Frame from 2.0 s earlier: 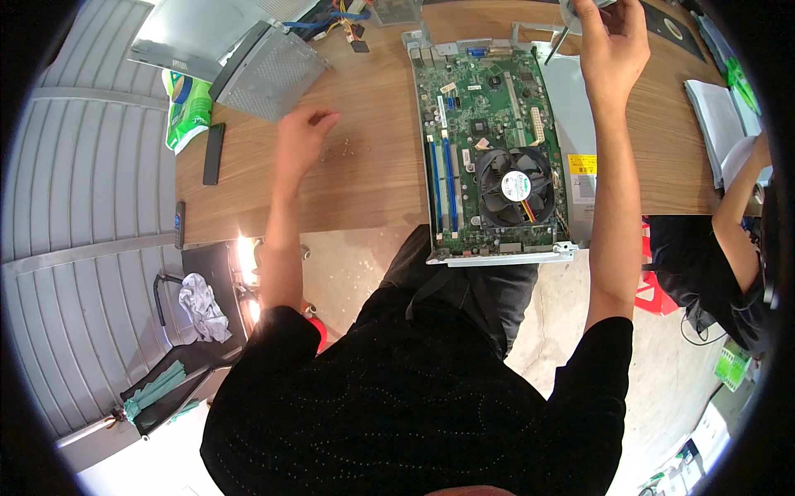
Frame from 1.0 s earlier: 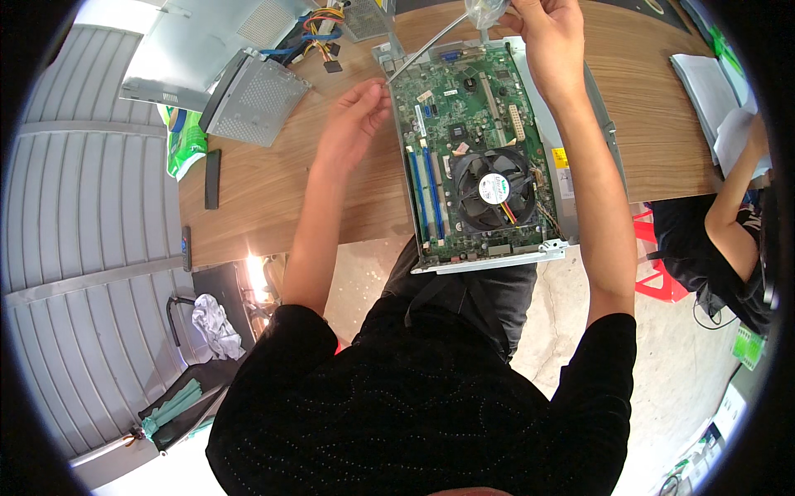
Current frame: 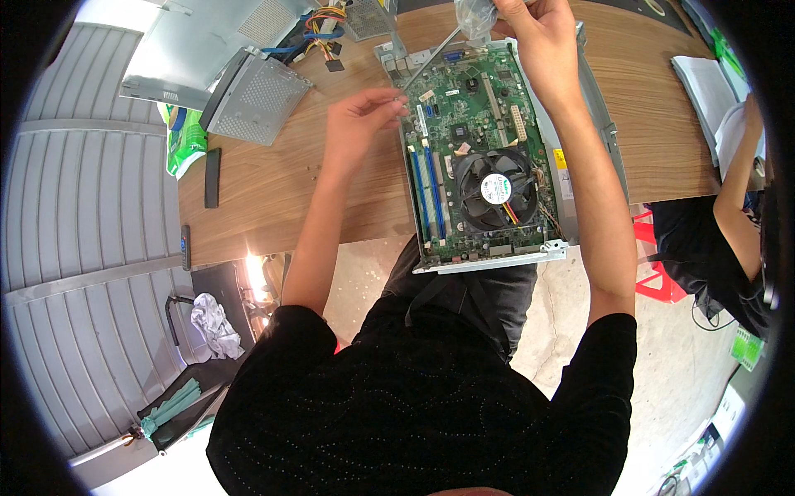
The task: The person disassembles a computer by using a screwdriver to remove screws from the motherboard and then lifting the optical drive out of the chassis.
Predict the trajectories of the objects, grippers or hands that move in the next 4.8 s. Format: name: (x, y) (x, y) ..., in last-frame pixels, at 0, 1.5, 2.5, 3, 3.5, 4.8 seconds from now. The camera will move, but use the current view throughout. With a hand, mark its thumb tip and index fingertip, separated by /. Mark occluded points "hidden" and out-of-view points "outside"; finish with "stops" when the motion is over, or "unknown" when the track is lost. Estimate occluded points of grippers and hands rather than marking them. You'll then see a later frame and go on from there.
long screwdriver with plastic-wrapped yellow and black handle: (475, 16) (475, 19) (488, 16) (490, 25) (506, 16) (487, 18)
left hand: (396, 104)/(398, 93) (400, 106)/(401, 94) (387, 96)/(390, 85) (392, 79)/(393, 69) (400, 89)/(397, 77) (404, 85)/(400, 74)

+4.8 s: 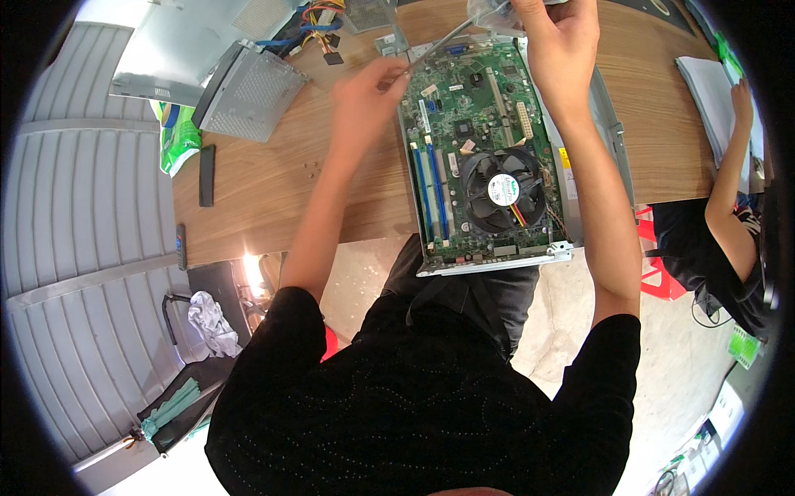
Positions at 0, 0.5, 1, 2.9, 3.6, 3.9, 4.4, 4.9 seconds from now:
long screwdriver with plastic-wrapped yellow and black handle: (496, 11) (447, 11) (437, 20) (370, 20) (331, 16) (351, 10) (360, 12) (360, 11)
left hand: (405, 79)/(400, 67) (410, 68)/(408, 53) (389, 53)/(390, 37) (398, 38)/(396, 31) (393, 41)/(399, 34) (392, 38)/(401, 32) (398, 36)/(404, 33) (399, 34)/(405, 28)
right hand: outside outside outside outside (278, 1)/outside outside outside outside

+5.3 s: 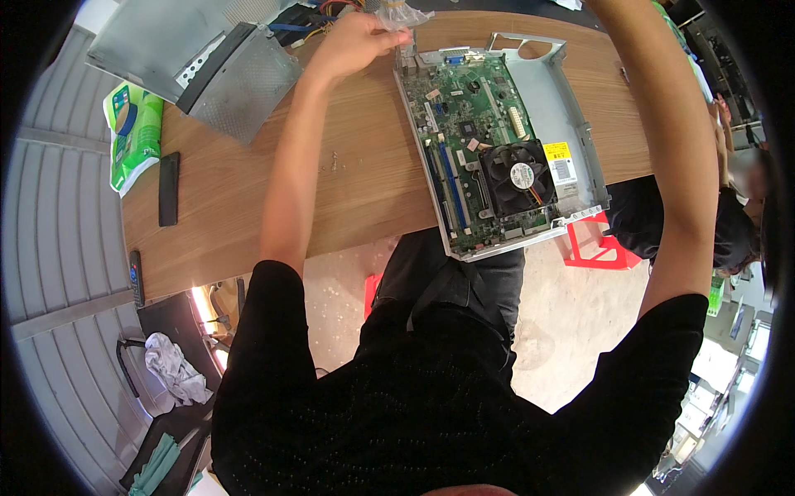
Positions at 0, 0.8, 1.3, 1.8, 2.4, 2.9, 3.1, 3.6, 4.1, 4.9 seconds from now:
long screwdriver with plastic-wrapped yellow and black handle: (395, 12) (402, 19) (504, 109) (575, 207) (555, 221) (597, 261) (597, 266) (601, 259) (594, 256) (597, 229)
small metal screw: hidden hidden hidden hidden hidden (409, 223) (419, 238) (436, 249) (435, 251) (438, 234)
left hand: (410, 42)/(407, 41) (411, 46)/(408, 42) (406, 43)/(404, 34) (375, 187)/(374, 172) (304, 182)/(298, 173) (404, 232)/(402, 218) (412, 247)/(414, 223) (432, 259)/(433, 245) (432, 257)/(432, 245) (438, 239)/(436, 232)
right hand: outside outside outside (618, 184)/(597, 164) (597, 197)/(570, 194) (644, 248)/(615, 235) (645, 256)/(615, 241) (650, 256)/(618, 241) (639, 251)/(616, 233) (647, 213)/(614, 204)

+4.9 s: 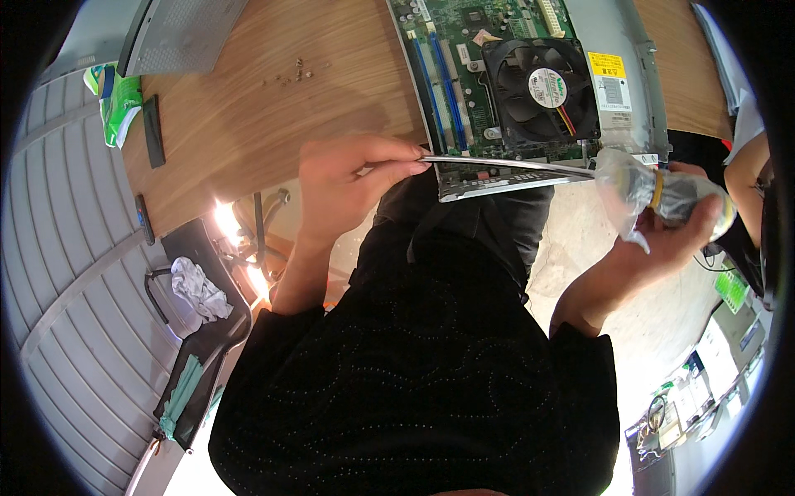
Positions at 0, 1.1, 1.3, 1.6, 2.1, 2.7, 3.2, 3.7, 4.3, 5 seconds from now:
long screwdriver with plastic-wrapped yellow and black handle: (648, 190) (559, 202) (558, 177) (531, 178) (547, 160) (440, 194) (453, 225) (488, 302) (532, 219) (459, 204)
left hand: (418, 165)/(415, 156) (440, 153)/(454, 135) (451, 163)/(460, 143) (458, 177)/(464, 153) (455, 180)/(453, 154) (432, 157)/(444, 122) (446, 174)/(460, 156) (442, 175)/(451, 150) (445, 172)/(454, 153) (413, 200)/(433, 163)
right hand: (720, 201)/(676, 161) (502, 280)/(580, 158) (545, 221)/(603, 128) (497, 209)/(539, 133) (443, 239)/(442, 140) (439, 274)/(385, 147) (429, 299)/(341, 173) (446, 345)/(356, 154) (467, 321)/(411, 121) (457, 287)/(352, 184)

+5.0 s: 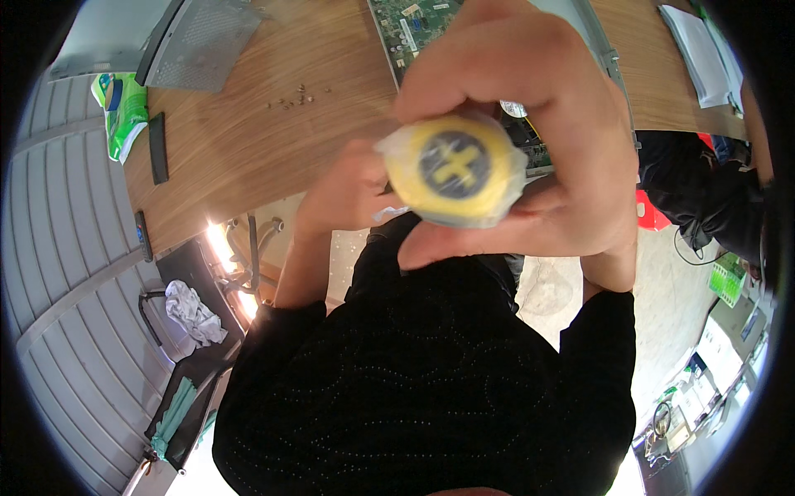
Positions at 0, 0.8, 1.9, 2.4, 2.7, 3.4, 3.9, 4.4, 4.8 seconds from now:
long screwdriver with plastic-wrapped yellow and black handle: (451, 169) (434, 209) (442, 224) (424, 238) (376, 273) (426, 263) (702, 233) (621, 177) (654, 177)
left hand: (408, 211)/(426, 177) (414, 191)/(422, 157) (431, 192)/(441, 172) (428, 208)/(436, 178) (423, 213)/(433, 186) (429, 205)/(439, 187) (357, 117)/(351, 95) (330, 93)/(327, 84) (387, 62)/(386, 50)
right hand: (453, 249)/(378, 143) (458, 258)/(387, 151) (407, 282)/(348, 146) (398, 293)/(364, 180) (373, 282)/(335, 206) (399, 263)/(415, 204) (750, 259)/(735, 147) (664, 164)/(640, 122) (693, 182)/(674, 140)

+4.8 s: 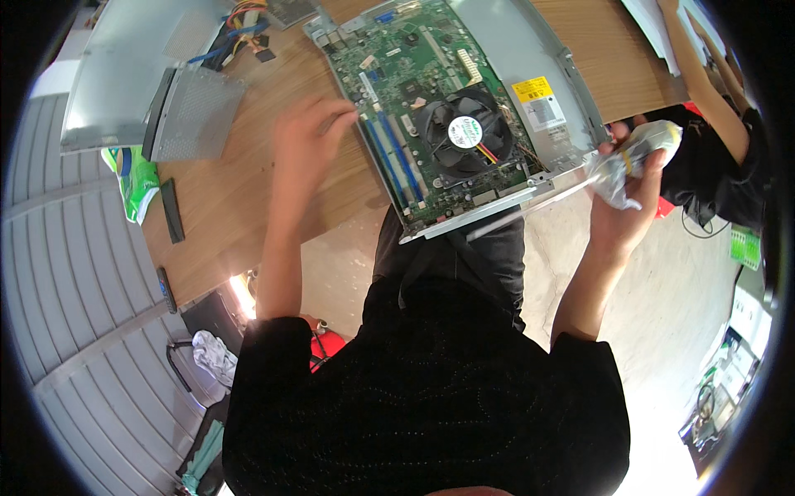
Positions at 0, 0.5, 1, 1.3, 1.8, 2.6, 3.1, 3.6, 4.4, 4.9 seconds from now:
long screwdriver with plastic-wrapped yellow and black handle: (622, 165) (669, 156) (667, 155) (668, 156) (655, 116) (646, 124) (616, 101) (547, 20) (536, 17) (542, 25)
left hand: (349, 120)/(347, 109) (495, 86)/(499, 75) (504, 93)/(507, 82) (506, 89)/(508, 81) (497, 77)/(497, 70) (497, 72)/(495, 66) (491, 87)/(492, 80) (495, 80)/(501, 66) (511, 61)/(513, 45) (501, 59)/(500, 47)
right hand: (663, 157)/(636, 120) (708, 180)/(693, 143) (706, 180)/(690, 143) (707, 181)/(692, 146) (690, 126)/(681, 107) (675, 119)/(663, 114) (633, 84)/(641, 87) (506, 3)/outside (525, 28)/outside (511, 44)/outside

